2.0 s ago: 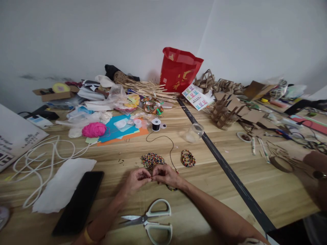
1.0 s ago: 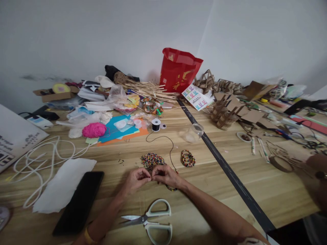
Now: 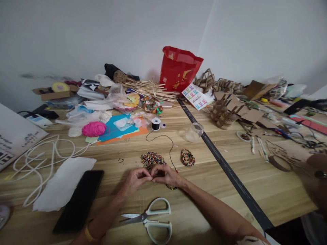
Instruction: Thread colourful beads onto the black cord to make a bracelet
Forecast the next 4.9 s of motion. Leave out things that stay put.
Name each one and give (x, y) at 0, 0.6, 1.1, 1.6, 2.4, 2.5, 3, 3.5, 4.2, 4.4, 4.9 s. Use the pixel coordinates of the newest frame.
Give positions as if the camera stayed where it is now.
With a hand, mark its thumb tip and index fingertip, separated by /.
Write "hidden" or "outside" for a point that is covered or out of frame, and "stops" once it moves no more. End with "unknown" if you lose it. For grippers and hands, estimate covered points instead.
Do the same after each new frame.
black cord strung with colourful beads: (170, 188) (168, 187) (166, 187) (166, 187) (165, 187) (165, 187) (165, 188) (163, 187) (166, 185) stops
left hand: (152, 179)/(150, 180) (150, 176)/(147, 177) (151, 178)/(147, 178) (151, 177)/(149, 178) (151, 175)/(151, 178) (151, 176)/(150, 178) (150, 174)/(148, 176) (151, 174)/(148, 181) (144, 167)/(144, 170) (143, 169)/(145, 170) (147, 171)/(149, 171)
right hand: (151, 183)/(153, 179) (155, 179)/(156, 176) (153, 177)/(153, 176) (152, 179)/(153, 178) (151, 179)/(153, 176) (151, 179)/(154, 176) (151, 175)/(154, 177) (151, 177)/(153, 177) (155, 167)/(157, 170) stops

